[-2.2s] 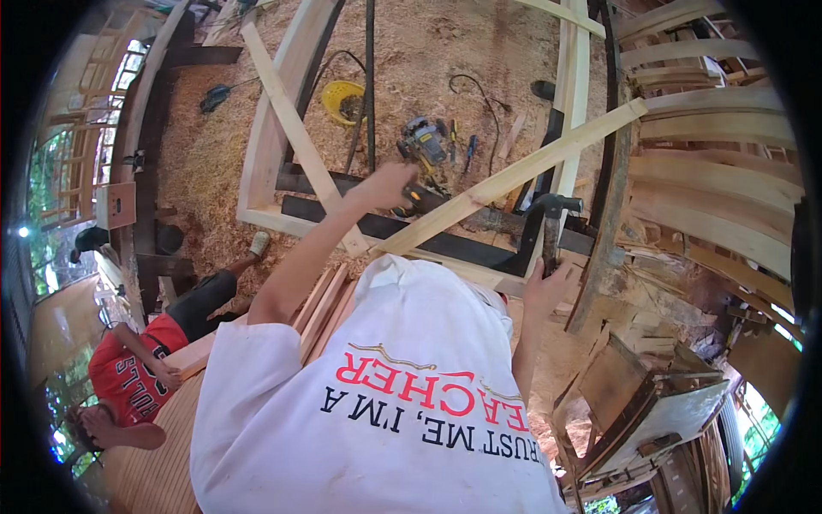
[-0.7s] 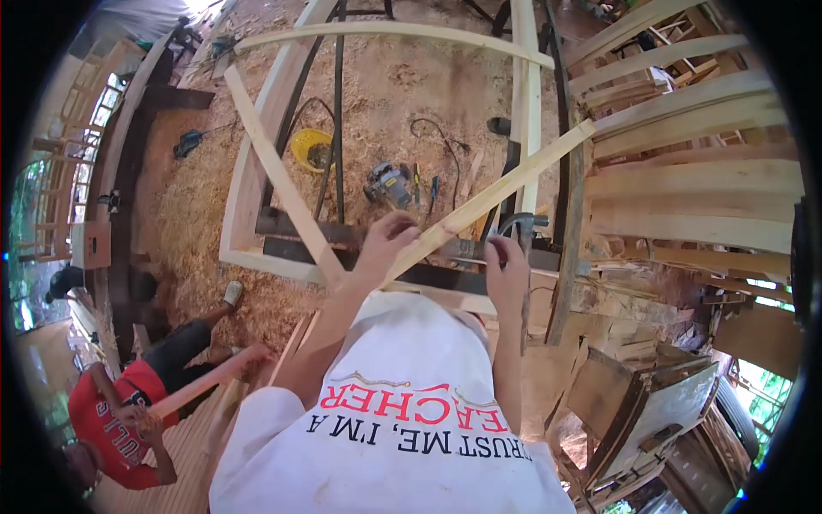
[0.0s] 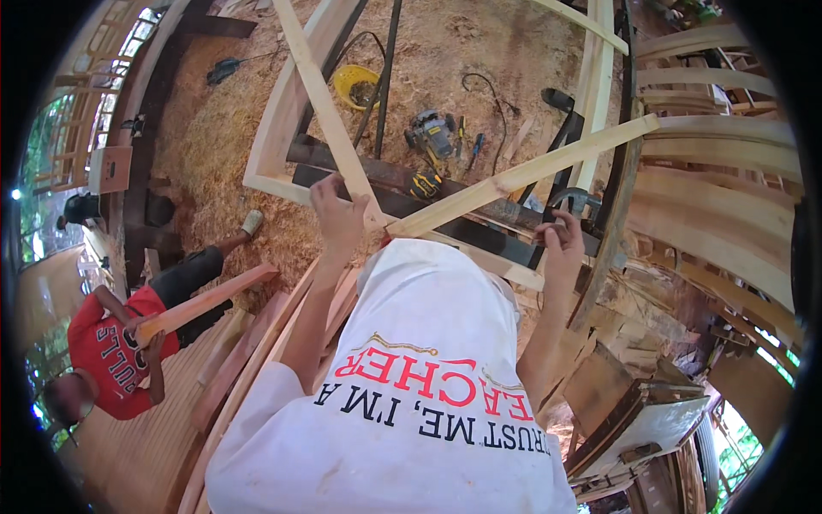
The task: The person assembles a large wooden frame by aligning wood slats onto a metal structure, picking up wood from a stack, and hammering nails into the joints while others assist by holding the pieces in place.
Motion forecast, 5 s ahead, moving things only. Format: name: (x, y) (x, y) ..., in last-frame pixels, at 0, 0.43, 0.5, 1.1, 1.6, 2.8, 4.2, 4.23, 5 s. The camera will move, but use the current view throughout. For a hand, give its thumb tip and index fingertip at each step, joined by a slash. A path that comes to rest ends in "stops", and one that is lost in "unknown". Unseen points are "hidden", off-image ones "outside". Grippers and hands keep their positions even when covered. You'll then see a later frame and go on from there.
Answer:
yellow and black tape measure: (425, 184) (425, 184) (425, 184) (435, 175) (449, 141) (517, 236) hidden hidden hidden
black metal framing square: (456, 227) (456, 227) (456, 227) (456, 227) (456, 227) (456, 227) (461, 134) (461, 131) (458, 164)
left hand: (363, 197)/(341, 178) (369, 226)/(371, 230) (368, 225)/(373, 229) (438, 179)/(431, 163) (453, 163)/(443, 140) (512, 258)/(527, 242) (462, 141)/(451, 127) (462, 141)/(450, 127) (472, 159)/(460, 152)
right hand: (548, 229)/(552, 211) (561, 225)/(560, 220) (558, 221)/(558, 216) (564, 222)/(587, 223) (589, 223)/(600, 229) (550, 233)/(570, 237) (557, 234)/(569, 242) (557, 235)/(570, 243) (547, 260)/(566, 262)

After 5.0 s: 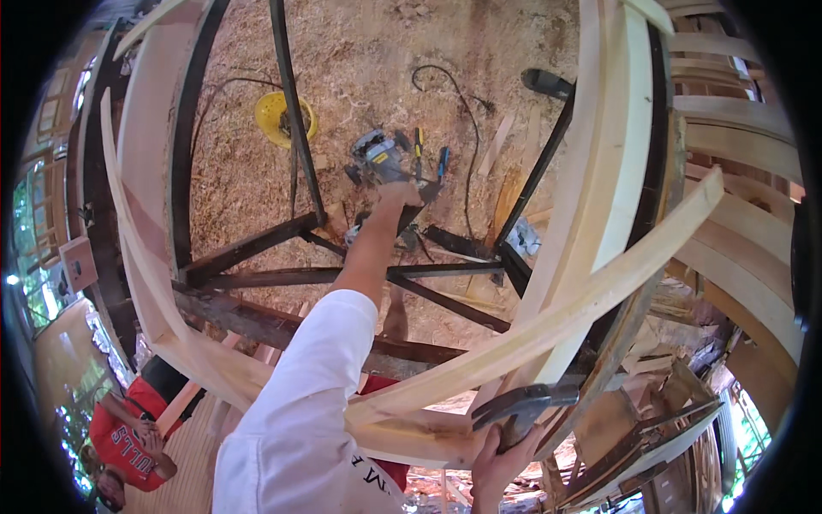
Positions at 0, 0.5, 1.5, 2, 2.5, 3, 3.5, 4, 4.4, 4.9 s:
yellow and black tape measure: hidden hidden hidden hidden (319, 303) (375, 382) (410, 361) (370, 348) (395, 356) (412, 367)
black metal framing square: (408, 213) (446, 209) (403, 185) (429, 218) (359, 349) (359, 349) hidden hidden hidden hidden
left hand: (424, 208)/(410, 195) (441, 216)/(431, 203) (383, 181)/(378, 175) (402, 224)/(399, 207) (290, 360)/(304, 329) (364, 441)/(378, 402) (425, 440)/(438, 433) (418, 434)/(424, 431) (428, 437)/(435, 435) (430, 440)/(433, 434)
right hand: (492, 427)/(523, 421) (490, 437)/(523, 429) (498, 441)/(549, 433) (501, 410)/(530, 410) (497, 441)/(522, 426) (365, 465)/(377, 448) (480, 508)/(482, 499) (492, 493)/(492, 488) (496, 481)/(494, 477) (519, 464)/(519, 457)

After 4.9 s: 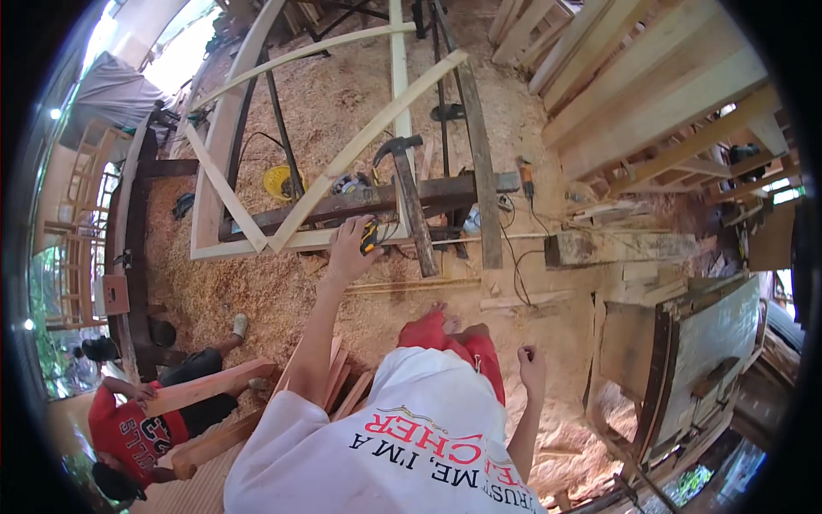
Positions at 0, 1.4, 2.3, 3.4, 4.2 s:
yellow and black tape measure: (369, 236) (378, 197) (497, 175) (498, 89) (498, 89)
left hand: (380, 252)/(369, 217) (398, 211)/(367, 185) (510, 192)/(504, 159) (528, 306)/(535, 299) (578, 286)/(578, 263)
right hand: (521, 350)/(521, 349) (563, 357)/(564, 356) (542, 391)/(541, 393) (508, 366)/(510, 369) (613, 312)/(607, 314)

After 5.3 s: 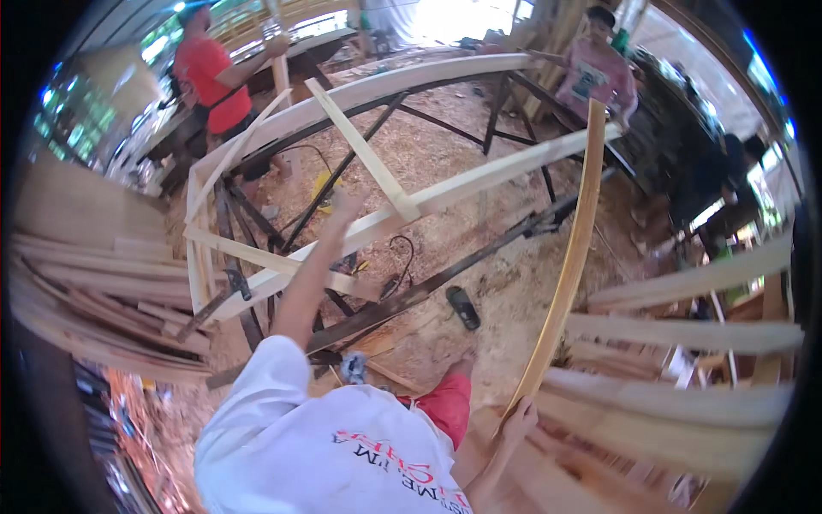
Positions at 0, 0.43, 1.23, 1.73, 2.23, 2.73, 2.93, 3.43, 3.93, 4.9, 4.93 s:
curved tan wooden slat: (363, 149) (381, 152) (390, 132) (480, 110) (480, 110) (469, 103) (456, 114) (458, 124) (452, 131) (436, 139) (435, 139)
curved pale yellow wooden slat: (577, 257) (514, 184) (450, 111) (486, 92) (516, 106) (512, 121) (509, 120) (509, 121) (508, 113) (471, 123) (472, 120)
left hand: (369, 196)/(347, 188) (414, 198)/(392, 202) (407, 187)/(401, 195) (526, 164)/(520, 168) (536, 142)/(531, 151) (496, 190)/(483, 179) (491, 213)/(471, 207) (488, 196)/(471, 204) (487, 211)/(483, 223) (502, 216)/(489, 232) (501, 217)/(489, 234)
right hand: (528, 402)/(518, 409) (550, 257)/(550, 272) (485, 179)/(487, 186) (540, 187)/(530, 191) (551, 159)/(547, 168) (557, 186)/(553, 196) (555, 186)/(552, 196) (550, 184)/(549, 194) (541, 158)/(539, 170) (528, 187)/(523, 188) (528, 188)/(523, 187)

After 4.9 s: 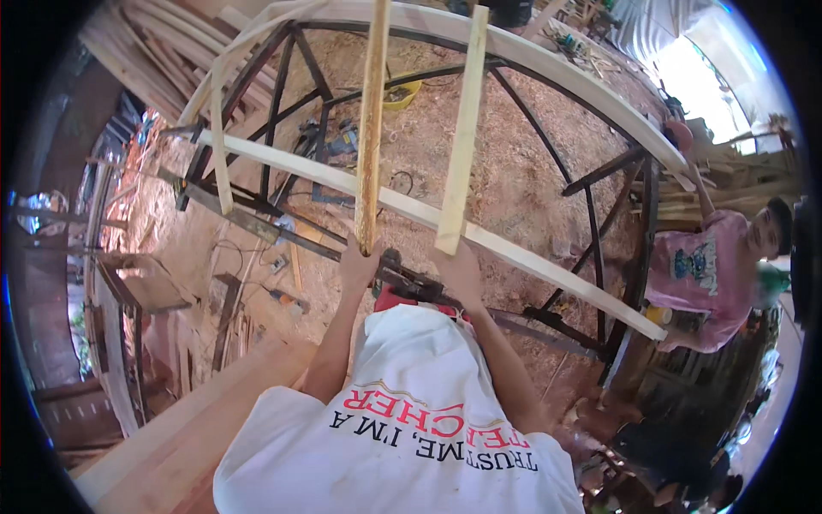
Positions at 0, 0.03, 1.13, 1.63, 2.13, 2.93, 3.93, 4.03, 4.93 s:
curved tan wooden slat: (371, 116) (375, 113) (383, 109) (412, 123) (428, 119) (432, 114) (436, 123) stops
curved pale yellow wooden slat: (466, 128) (467, 127) (457, 116) (507, 149) (504, 150) (506, 140) (510, 160) (499, 153) (489, 151)
left hand: (383, 242)/(363, 242) (383, 242)/(363, 242) (375, 237)/(364, 229) (390, 236)/(379, 222) (397, 243)/(383, 209) (438, 146)/(428, 113) (498, 198)/(489, 197) (492, 183)/(489, 195) (470, 189)/(473, 195)
right hand: (437, 250)/(447, 245) (431, 249)/(445, 243) (419, 225)/(428, 220) (468, 271)/(471, 266) (464, 277)/(467, 282) (464, 266)/(479, 267) (492, 291)/(494, 298) (472, 292)/(474, 295) (493, 377)/(484, 384)

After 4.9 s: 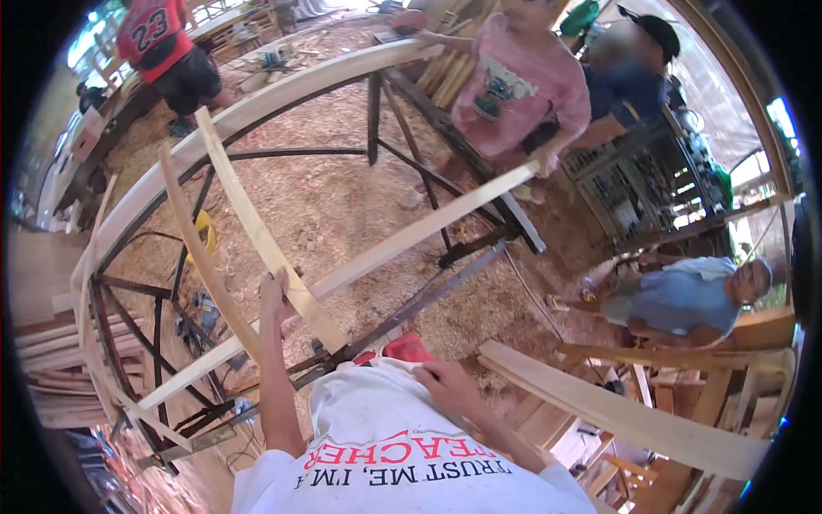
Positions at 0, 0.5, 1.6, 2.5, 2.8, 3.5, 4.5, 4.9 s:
curved tan wooden slat: (199, 261) (200, 259) (197, 269) (166, 330) (170, 328) (151, 296) (294, 184) (293, 182)
curved pale yellow wooden slat: (257, 234) (264, 221) (269, 227) (224, 231) (211, 231) (195, 236) (200, 223) (200, 223)
left hand: (279, 268)/(287, 267) (271, 307)/(251, 300) (266, 349)/(266, 356) (243, 390)/(245, 398) (246, 384)/(241, 384) (251, 360)/(248, 353) (352, 297)/(342, 283) (374, 310)/(374, 303)
right hand: (415, 375)/(422, 382) (422, 358)/(426, 364) (339, 320)/(346, 307) (256, 318)/(264, 316) (244, 314)/(256, 310) (239, 356)/(251, 349) (320, 266)/(331, 255) (327, 248)/(329, 253)

